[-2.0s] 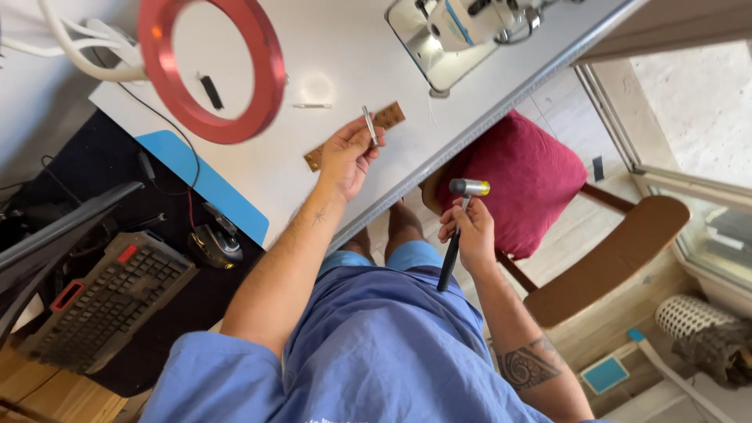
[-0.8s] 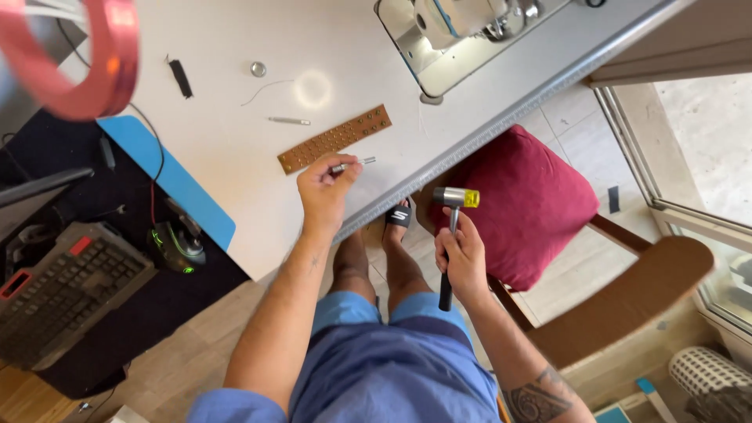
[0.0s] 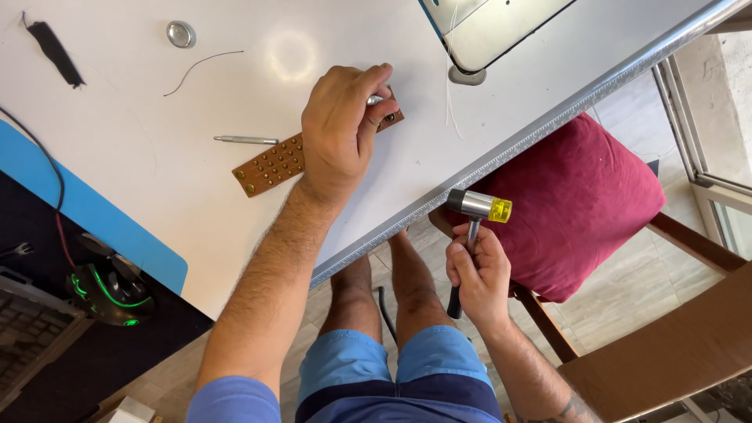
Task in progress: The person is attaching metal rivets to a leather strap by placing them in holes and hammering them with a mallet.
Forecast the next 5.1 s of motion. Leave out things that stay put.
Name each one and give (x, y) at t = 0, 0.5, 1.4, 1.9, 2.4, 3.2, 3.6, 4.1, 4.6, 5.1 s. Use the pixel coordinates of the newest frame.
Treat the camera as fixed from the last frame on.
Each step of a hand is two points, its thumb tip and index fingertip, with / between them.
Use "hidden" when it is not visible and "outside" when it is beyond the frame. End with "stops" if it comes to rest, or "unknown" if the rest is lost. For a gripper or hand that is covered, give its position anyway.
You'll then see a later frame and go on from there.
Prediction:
mallet with yellow and black head: (474, 229) (479, 229) (479, 227) (461, 207) (471, 206) (463, 194) (462, 174) (460, 169) stops
metal rivet setter rod: (375, 100) (375, 91) hidden hidden (345, 129) (332, 105) (348, 115) (340, 98) (340, 72) (339, 71)
brown riveted leather strap: (296, 154) (296, 154) (296, 154) (296, 154) (303, 130) (298, 113) stops
small round metal anvil: (180, 34) (180, 34) (175, 36) (360, 63) (353, 53) (353, 53) (353, 53) (353, 53) hidden hidden
left hand: (386, 90)/(388, 74) (383, 79)/(388, 68) (200, 44)/(167, 16) (363, 73)/(357, 50) (368, 123)/(351, 85) (355, 94)/(341, 67) (351, 94)/(349, 96) (352, 71)/(352, 73) (346, 51)/(345, 52) (339, 48)/(345, 46)
right hand: (458, 245)/(455, 237) (462, 244)/(459, 234) (457, 244)/(459, 237) (437, 222)/(439, 218) (447, 221)/(449, 212) (444, 213)/(447, 198) (442, 196)/(446, 179) (441, 189)/(444, 174) stops

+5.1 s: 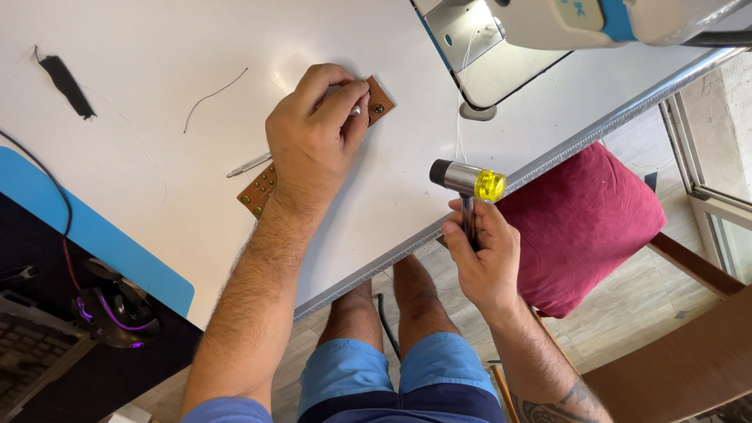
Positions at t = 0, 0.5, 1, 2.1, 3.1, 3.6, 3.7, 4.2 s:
mallet with yellow and black head: (466, 204) (467, 206) (467, 214) (468, 218) (460, 146) (521, 223) (486, 220) (418, 142)
metal rivet setter rod: (355, 110) (322, 105) (301, 102) (360, 92) (358, 95) (365, 95) (372, 94) hidden
brown riveted leather strap: (315, 147) (348, 120) (348, 120) (348, 120) (313, 148) (288, 174) (285, 180) (280, 175)
left hand: (355, 88)/(362, 87) (322, 104)/(343, 91) (287, 89)/(297, 86) (371, 87)/(368, 89) (367, 86)/(364, 87) (375, 85)/(366, 90) (375, 85)/(365, 89) (376, 87)/(361, 82)
right hand: (449, 222)/(453, 205) (449, 224)/(453, 207) (449, 231)/(453, 214) (451, 237)/(451, 225) (440, 171)/(441, 157) (490, 296)/(484, 282) (482, 295)/(478, 271) (447, 227)/(450, 173)

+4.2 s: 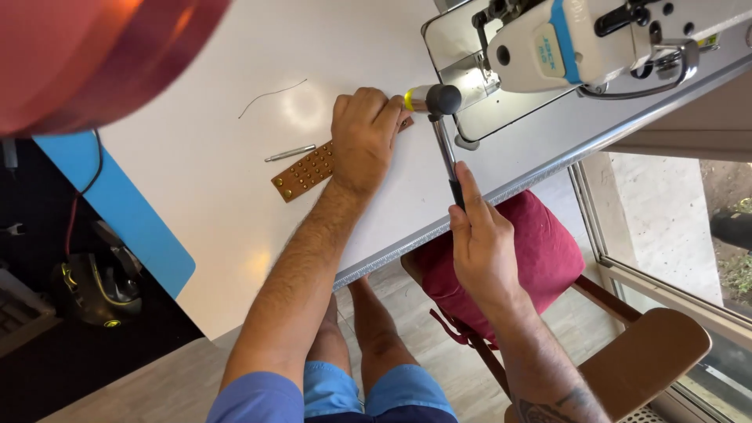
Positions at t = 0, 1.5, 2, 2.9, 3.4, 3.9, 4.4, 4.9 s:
mallet with yellow and black head: (444, 141) (477, 180) (471, 178) (470, 176) (472, 177) (472, 176) (472, 176) (456, 160)
metal rivet setter rod: hidden (384, 108) (374, 121) (395, 109) (401, 107) (402, 108) (397, 102) (397, 94)
brown riveted leather strap: (325, 159) (313, 169) (345, 142) (330, 157) (334, 154) stops
left hand: (412, 105)/(401, 101) (395, 120)/(379, 96) (395, 120)/(370, 103) (395, 108)/(398, 102) (402, 104)/(405, 100) (401, 104)/(406, 100) (402, 100)/(405, 93) (390, 98)/(399, 96)
right hand: (458, 205)/(463, 166) (473, 230)/(487, 198) (467, 228)/(482, 199) (464, 227)/(482, 200) (467, 228)/(483, 200) (468, 227)/(484, 199) (472, 227)/(484, 196) (457, 217)/(469, 185)

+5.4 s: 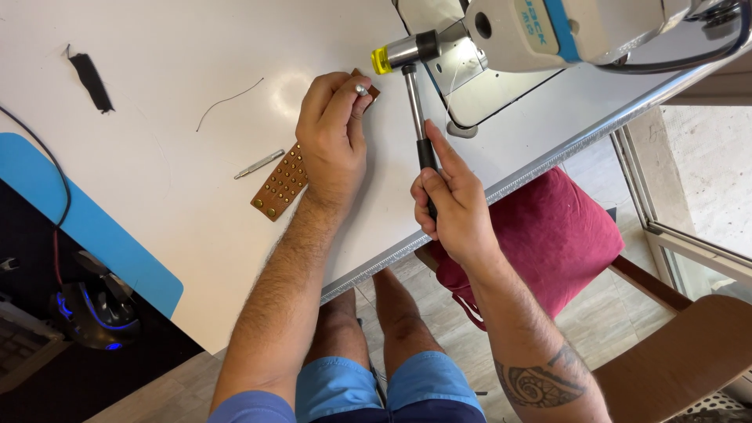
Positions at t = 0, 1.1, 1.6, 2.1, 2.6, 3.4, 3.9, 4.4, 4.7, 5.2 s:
mallet with yellow and black head: (415, 106) (432, 136) (442, 157) (466, 178) (458, 172) (453, 178) (452, 174) (457, 173) stops
metal rivet setter rod: (360, 89) (372, 95) (368, 96) (311, 121) (339, 118) (352, 116) (353, 103) (361, 100) (364, 101) (360, 95)
brown riveted leather strap: (298, 166) (296, 163) (294, 165) (323, 130) (315, 150) (325, 147) (323, 148) (325, 146) stops
left hand: (354, 89)/(364, 82) (369, 96)/(368, 90) (364, 95)/(366, 89) (315, 127)/(310, 114) (364, 129)/(333, 107) (381, 131)/(344, 98) (354, 105)/(355, 91) (360, 95)/(365, 84) stops
right hand: (430, 173)/(432, 123) (462, 223)/(463, 186) (459, 229)/(466, 191) (464, 234)/(476, 200) (460, 226)/(471, 194) (457, 231)/(466, 195) (456, 229)/(470, 200) (459, 228)/(473, 199) stops

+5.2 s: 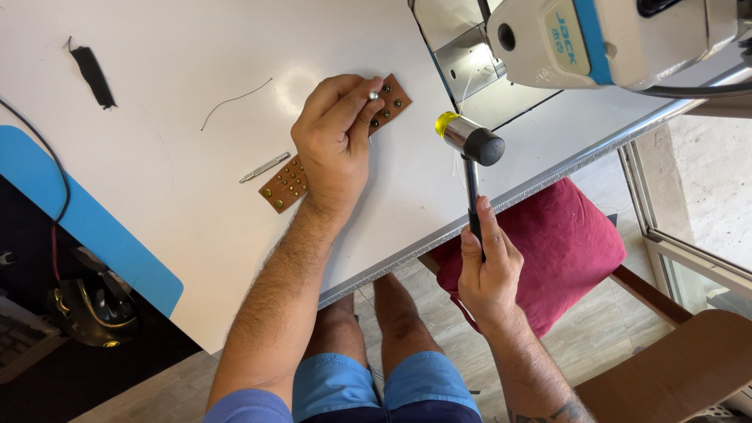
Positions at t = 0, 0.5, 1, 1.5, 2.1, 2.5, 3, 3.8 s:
mallet with yellow and black head: (470, 176) (453, 172) (456, 160) (492, 175) (471, 207) (475, 198) stops
metal rivet setter rod: (372, 95) (381, 100) (381, 101) (380, 96) (358, 102) (363, 119) stops
left hand: (371, 94)/(378, 81) (377, 93)/(383, 86) (376, 94)/(379, 88) (378, 95)/(380, 87) (367, 124)/(352, 97) (385, 124)/(354, 100) (384, 120)/(354, 103) (382, 118)/(352, 98)
right hand: (470, 233)/(486, 205) (468, 236)/(475, 201) (474, 239)/(483, 201) (474, 234)/(477, 196) (475, 257)/(488, 233) (481, 254)/(490, 224) (477, 253)/(484, 222) (476, 247)/(489, 220)

